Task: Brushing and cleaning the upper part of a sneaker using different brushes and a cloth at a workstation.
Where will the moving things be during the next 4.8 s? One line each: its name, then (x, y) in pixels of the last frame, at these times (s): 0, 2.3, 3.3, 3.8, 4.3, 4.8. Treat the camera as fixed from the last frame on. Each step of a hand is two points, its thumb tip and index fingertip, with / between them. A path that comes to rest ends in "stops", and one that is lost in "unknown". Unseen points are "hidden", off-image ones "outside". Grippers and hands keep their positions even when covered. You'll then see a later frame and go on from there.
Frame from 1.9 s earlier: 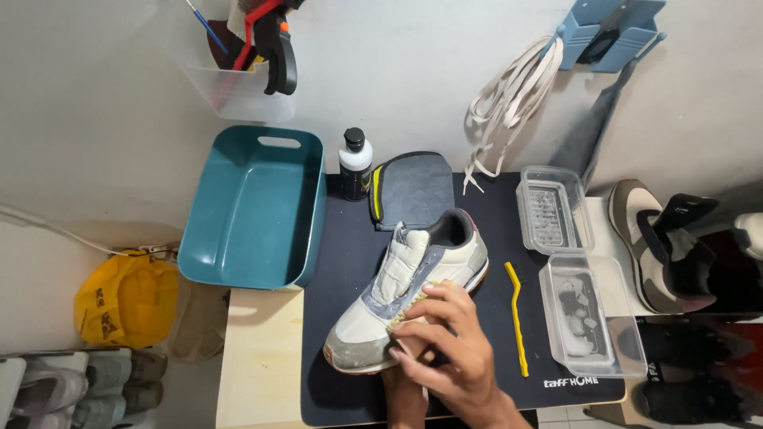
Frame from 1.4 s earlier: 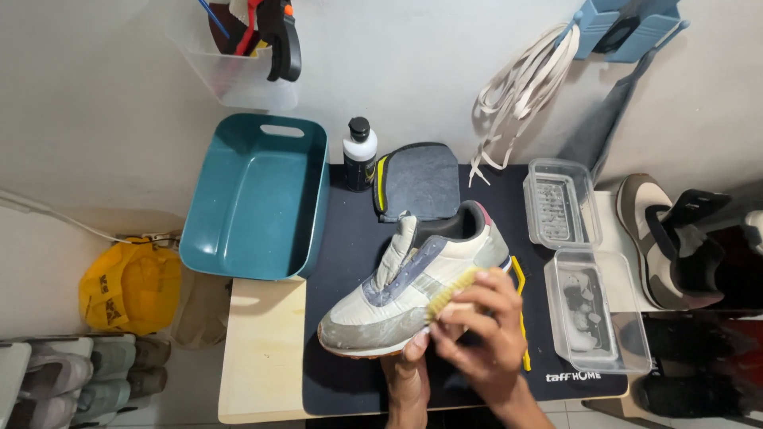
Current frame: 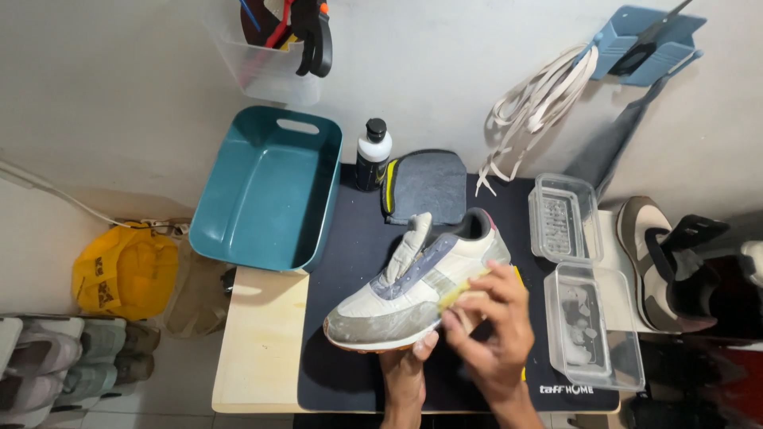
wooden brush with yellow bristles: (470, 297) (434, 314) (443, 302) (460, 301) (434, 325) (452, 310)
left hand: (431, 338)/(409, 300) (406, 326)/(416, 315) (427, 341)/(404, 290) (415, 333)/(403, 296) (394, 330)/(416, 302) (418, 332)/(404, 300)
right hand: (447, 317)/(462, 307) (415, 336)/(428, 330) (422, 326)/(435, 325) (432, 323)/(451, 324) (413, 342)/(426, 340) (428, 324)/(442, 325)

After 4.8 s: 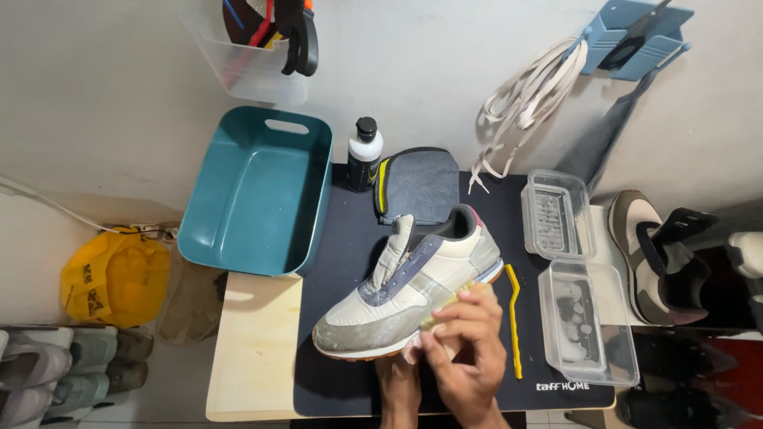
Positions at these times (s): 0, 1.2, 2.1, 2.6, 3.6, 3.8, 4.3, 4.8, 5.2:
white and grey unlaced sneaker: (411, 290) (415, 289) (417, 289) (420, 290) (420, 291) (420, 292) (419, 294) (426, 294) (428, 294)
wooden brush with yellow bristles: (454, 312) (510, 274) (654, 326) (648, 324) (579, 316) (599, 311) (597, 312) (596, 323) (613, 322)
left hand: (419, 334)/(404, 302) (429, 340)/(384, 288) (417, 339)/(372, 289) (419, 338)/(375, 288) (420, 339)/(378, 288) (419, 339)/(377, 289) (420, 340)/(380, 290) (423, 341)/(381, 290) (427, 341)/(387, 289)
right hand: (430, 327)/(444, 328) (497, 292)/(510, 263) (747, 331)/(642, 307) (664, 334)/(648, 313) (573, 324)/(589, 310) (590, 321)/(610, 314) (588, 322)/(613, 316) (598, 329)/(615, 316) (613, 328)/(634, 313)

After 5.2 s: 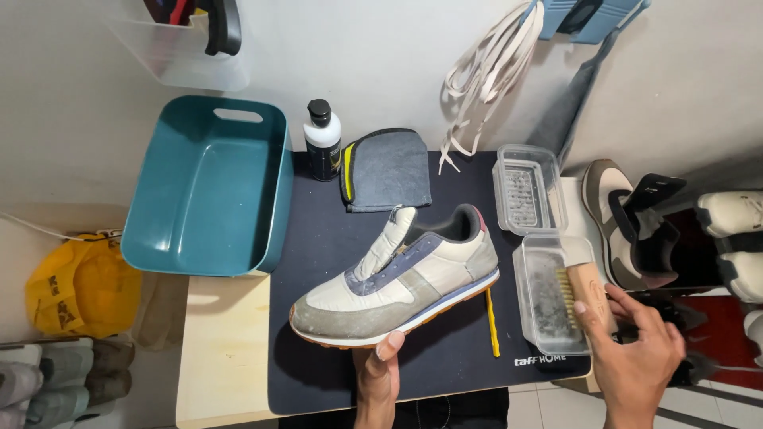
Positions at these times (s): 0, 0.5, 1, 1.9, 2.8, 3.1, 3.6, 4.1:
wooden brush with yellow bristles: (585, 297) (585, 295) (594, 293) (601, 290) (441, 286) (408, 319) (396, 330) (475, 259)
left hand: (398, 332)/(358, 281) (399, 332)/(365, 280) (401, 332)/(370, 282) (403, 333)/(372, 282) (415, 344)/(390, 301) (421, 342)/(398, 307) (417, 341)/(387, 301) (424, 338)/(397, 307)
right hand: (585, 303)/(605, 287) (582, 300)/(609, 284) (602, 307)/(623, 288) (604, 302)/(620, 286) (470, 299)/(463, 275) (439, 325)/(431, 299) (425, 339)/(418, 308) (478, 283)/(494, 243)

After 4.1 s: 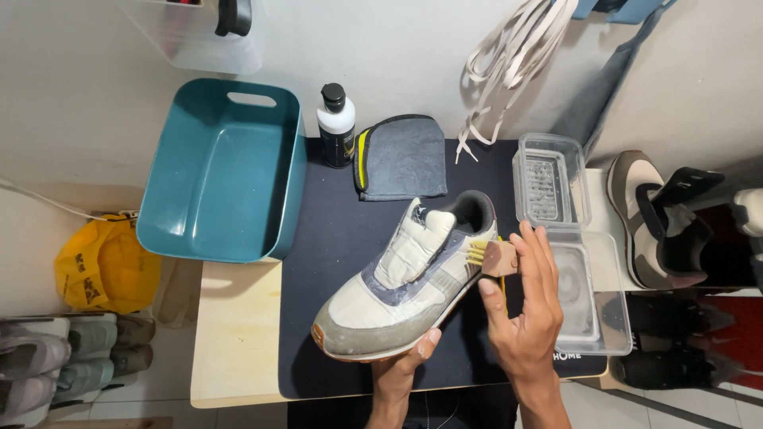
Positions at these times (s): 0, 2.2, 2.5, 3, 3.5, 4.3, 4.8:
wooden brush with yellow bristles: (494, 257) (502, 257) (442, 299) (498, 243) (529, 239) (471, 282) (493, 271)
left hand: (436, 334)/(410, 300) (448, 335)/(423, 295) (447, 333)/(428, 296) (444, 338)/(415, 289) (434, 338)/(398, 290) (407, 326)/(378, 273) (410, 324)/(365, 270)
right hand: (496, 282)/(515, 241) (474, 267)/(489, 259) (427, 317)/(433, 299) (467, 265)/(483, 255) (497, 254)/(517, 250) (443, 305)/(462, 303) (469, 290)/(487, 284)

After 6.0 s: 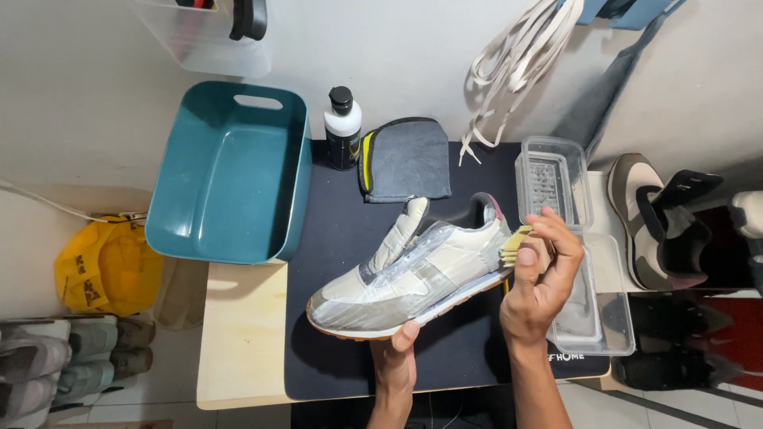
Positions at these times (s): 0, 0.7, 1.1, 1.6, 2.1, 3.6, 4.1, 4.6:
white and grey unlaced sneaker: (411, 272) (409, 281) (415, 278) (422, 280) (415, 278) (404, 282) stops
wooden brush with yellow bristles: (522, 248) (450, 293) (396, 329) (393, 334) (415, 317) (439, 274) (464, 242) (497, 238)
left hand: (413, 326)/(367, 271) (429, 336)/(402, 293) (443, 336)/(421, 303) (449, 341)/(430, 306) (445, 335)/(420, 300) (394, 321)/(393, 295) (430, 338)/(394, 295) (423, 335)/(380, 288)
right hand: (531, 255)/(535, 233) (435, 322)/(445, 310) (381, 369)/(385, 358) (375, 371)/(377, 364) (398, 351)/(406, 341) (424, 301)/(432, 292) (429, 279)/(439, 266) (466, 262)/(482, 254)

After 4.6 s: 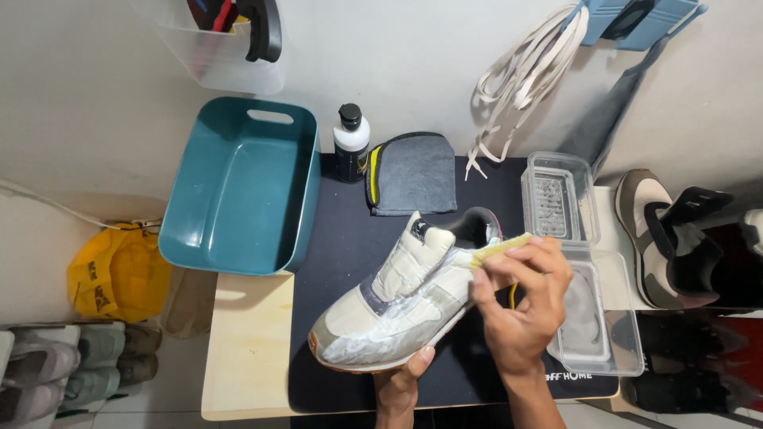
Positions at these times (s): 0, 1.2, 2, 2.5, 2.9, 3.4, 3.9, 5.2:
white and grey unlaced sneaker: (408, 296) (418, 295) (423, 304) (425, 300) (414, 295) (414, 289) (412, 288) (423, 286)
wooden brush with yellow bristles: (502, 255) (411, 343) (446, 322) (440, 325) (491, 281) (467, 309) (447, 327) (576, 316)
left hand: (429, 350)/(386, 302) (424, 321)/(443, 314) (462, 363)/(418, 299) (453, 357)/(426, 315) (434, 350)/(402, 308) (417, 341)/(395, 305) (410, 346)/(380, 298) (449, 326)/(415, 284)
right hand: (471, 278)/(487, 271) (394, 394)/(392, 392) (435, 339)/(444, 331) (426, 366)/(433, 349) (469, 307)/(485, 305) (447, 332)/(461, 327) (435, 346)/(450, 347) (579, 336)/(581, 321)

